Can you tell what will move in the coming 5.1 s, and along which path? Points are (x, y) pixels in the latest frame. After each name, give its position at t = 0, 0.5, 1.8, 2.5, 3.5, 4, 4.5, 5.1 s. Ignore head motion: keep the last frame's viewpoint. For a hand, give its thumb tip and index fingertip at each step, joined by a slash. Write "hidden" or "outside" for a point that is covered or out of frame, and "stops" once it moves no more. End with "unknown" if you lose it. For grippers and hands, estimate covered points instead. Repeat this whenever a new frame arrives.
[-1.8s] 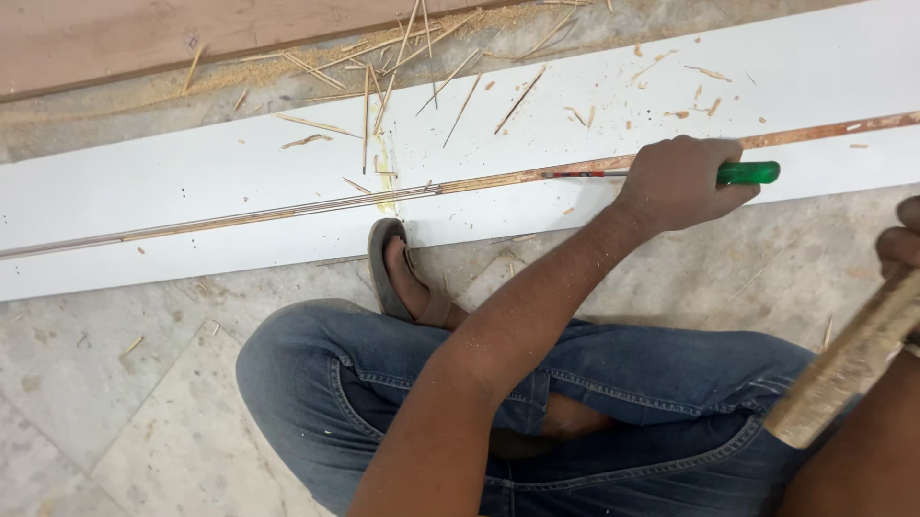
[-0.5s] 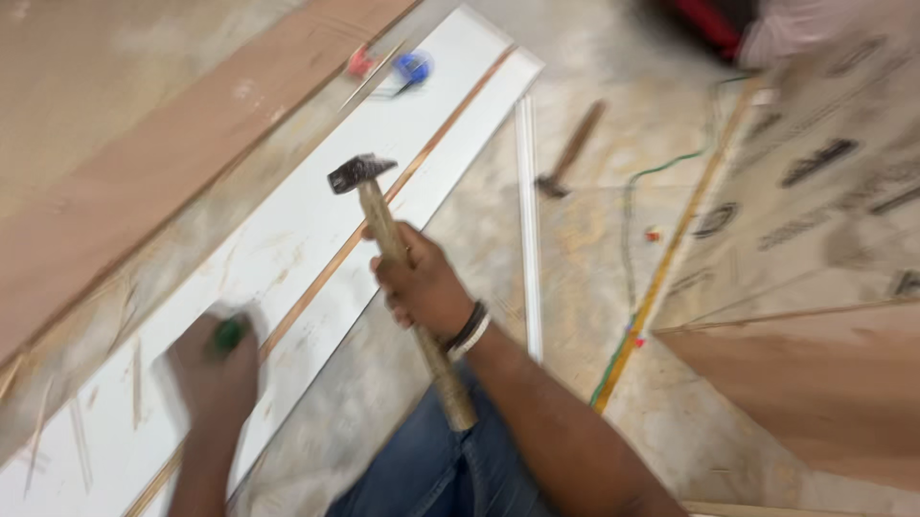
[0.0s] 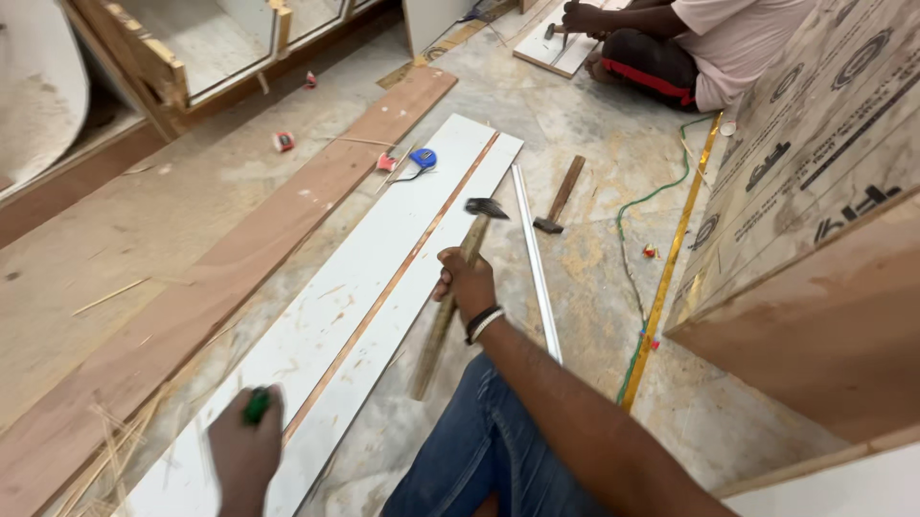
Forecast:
green-handled screwdriver: (256, 408) (286, 401) (361, 348) (356, 334) (364, 334) (358, 337) (356, 338) (364, 337)
wooden-handled hammer: (461, 273) (391, 274) (496, 331) (437, 328) (438, 334) (449, 327) (465, 320) (435, 330)
left hand: (274, 390)/(265, 408) (315, 393)/(293, 383) (369, 356)/(357, 352) (362, 342)/(355, 343) (366, 343)/(358, 344) (364, 341)/(357, 348) (359, 345)/(353, 352) (366, 349)/(357, 352)
right hand: (446, 255)/(441, 260) (384, 241)/(364, 264) (436, 265)/(409, 268) (425, 313)/(414, 324) (427, 315)/(421, 328) (437, 301)/(424, 306) (459, 304)/(457, 318) (420, 323)/(416, 340)

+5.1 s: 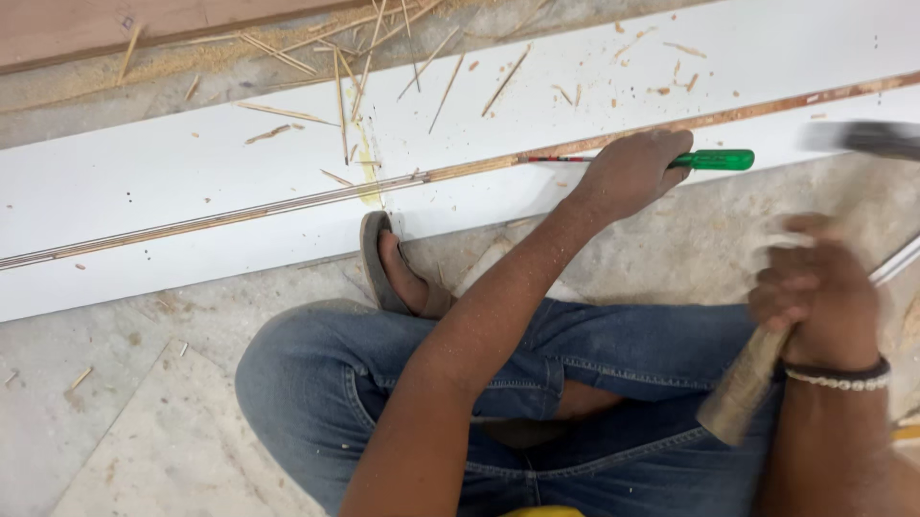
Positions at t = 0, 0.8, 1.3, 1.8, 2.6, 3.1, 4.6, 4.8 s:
green-handled screwdriver: (700, 159) (695, 140) (683, 150) (677, 149) (656, 220) (658, 171) (644, 193) (604, 237)
wooden-handled hammer: (812, 266) (804, 262) (768, 267) (753, 260) (788, 267) (784, 255) (737, 300) (725, 304)
left hand: (685, 173)/(671, 163) (681, 153)/(668, 142) (671, 162)/(659, 148) (663, 161)/(650, 149) (655, 235)/(622, 218) (668, 160)/(634, 183) (633, 202)/(622, 195) (595, 220)/(586, 221)
right hand: (809, 239)/(768, 243) (823, 239)/(790, 232) (799, 232)/(767, 233) (778, 226)/(750, 232) (808, 222)/(790, 233) (796, 226)/(783, 238) (735, 282)/(719, 272) (734, 272)/(721, 263)

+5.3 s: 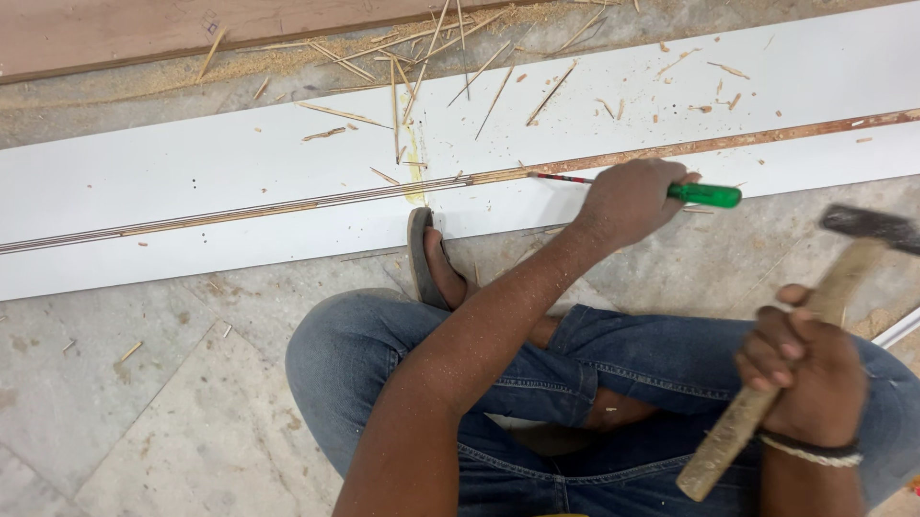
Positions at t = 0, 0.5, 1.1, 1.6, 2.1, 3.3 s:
green-handled screwdriver: (690, 192) (686, 200) (675, 213) (675, 185) (682, 222) (502, 139)
wooden-handled hammer: (798, 330) (793, 308) (793, 324) (758, 325) (810, 352) (722, 336)
left hand: (692, 197)/(679, 190) (681, 208)/(675, 195) (668, 219)/(660, 209) (654, 193)/(649, 192) (676, 227)/(661, 222) (511, 176)/(491, 158)
right hand: (809, 312)/(790, 307) (789, 297)/(769, 301) (785, 311)/(766, 302) (777, 300)/(762, 302) (792, 332)/(789, 317) (728, 307)/(717, 300)

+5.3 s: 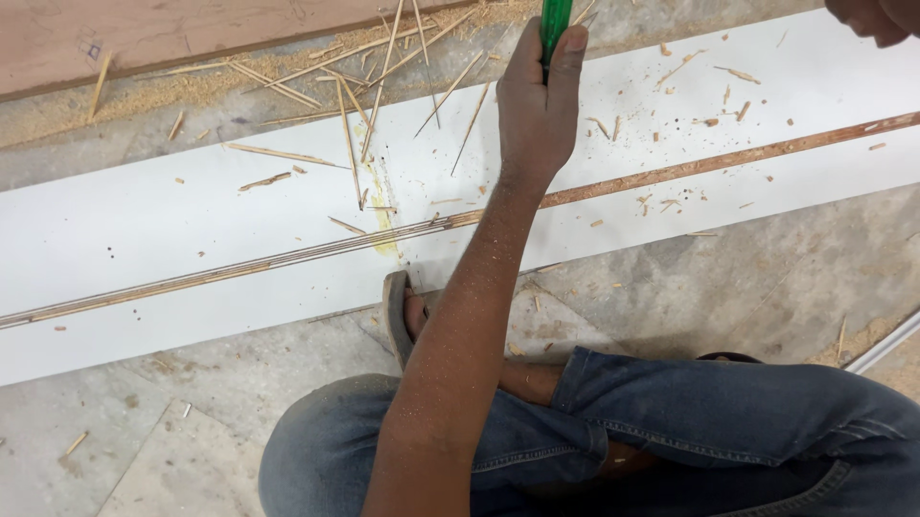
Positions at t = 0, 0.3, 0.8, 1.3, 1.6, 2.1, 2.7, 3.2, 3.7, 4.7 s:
green-handled screwdriver: (553, 32) (547, 51) (561, 43) (567, 38) (561, 37) (538, 13) outside (649, 289) (673, 238) (684, 209)
wooden-handled hammer: hidden hidden hidden hidden hidden (743, 151) (634, 280) (658, 309) stops
left hand: (577, 34)/(573, 54) (582, 56)/(563, 76) (594, 53)/(577, 63) (596, 56)/(577, 66) (593, 54)/(575, 65) (539, 35)/(547, 16) (587, 24)/(597, 53) (631, 283)/(618, 282) (637, 238)/(635, 228) (638, 215)/(641, 199)

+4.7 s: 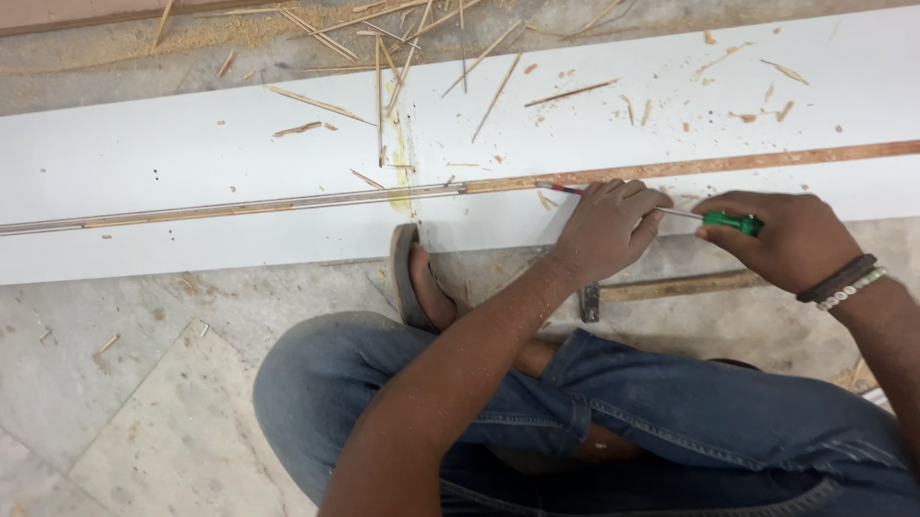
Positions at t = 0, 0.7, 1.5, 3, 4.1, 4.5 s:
green-handled screwdriver: (713, 218) (726, 218) (718, 183) (719, 186) (710, 185) (708, 200)
wooden-handled hammer: (673, 287) (673, 287) outside hidden (890, 325) (917, 392)
left hand: (664, 219)/(670, 205) (688, 221)/(692, 212) (680, 196)/(683, 187) (682, 197)/(685, 186) (672, 195)/(671, 188) (670, 205)/(669, 196)
right hand: (701, 234)/(703, 208) (833, 203)/(799, 211) (918, 244)/(905, 240) unknown

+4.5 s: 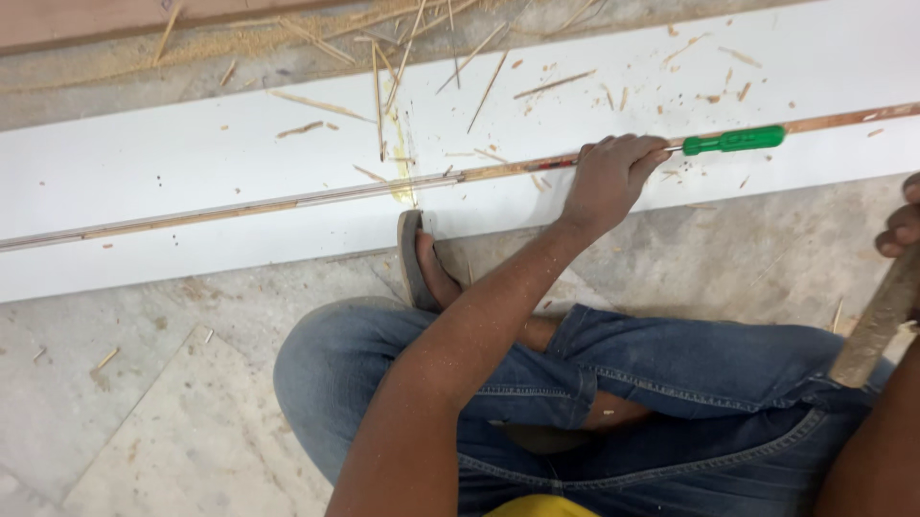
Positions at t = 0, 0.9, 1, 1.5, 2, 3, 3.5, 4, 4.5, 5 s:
green-handled screwdriver: (696, 145) (680, 134) (679, 122) (663, 138) (654, 128) (649, 131) (643, 124) (644, 131) (633, 135) (647, 143)
wooden-handled hammer: (898, 280) (885, 233) (885, 245) (842, 217) (836, 229) (855, 237) (774, 248) (826, 228) (825, 228) (844, 224)
left hand: (659, 153)/(658, 146) (648, 142)/(647, 136) (645, 141)/(644, 133) (628, 144)/(627, 139) (624, 142)/(625, 133) (620, 140)/(622, 131) (619, 134)/(618, 125) (614, 143)/(613, 136) (604, 144)/(602, 136) (623, 149)/(620, 141)
right hand: (905, 195)/(885, 177) (852, 191)/(849, 159) (847, 196)/(843, 161) (825, 198)/(830, 147) (822, 216)/(848, 158) (828, 216)/(842, 158) (776, 222)/(773, 181) (810, 199)/(782, 201) (780, 212)/(783, 173) (847, 198)/(854, 158)

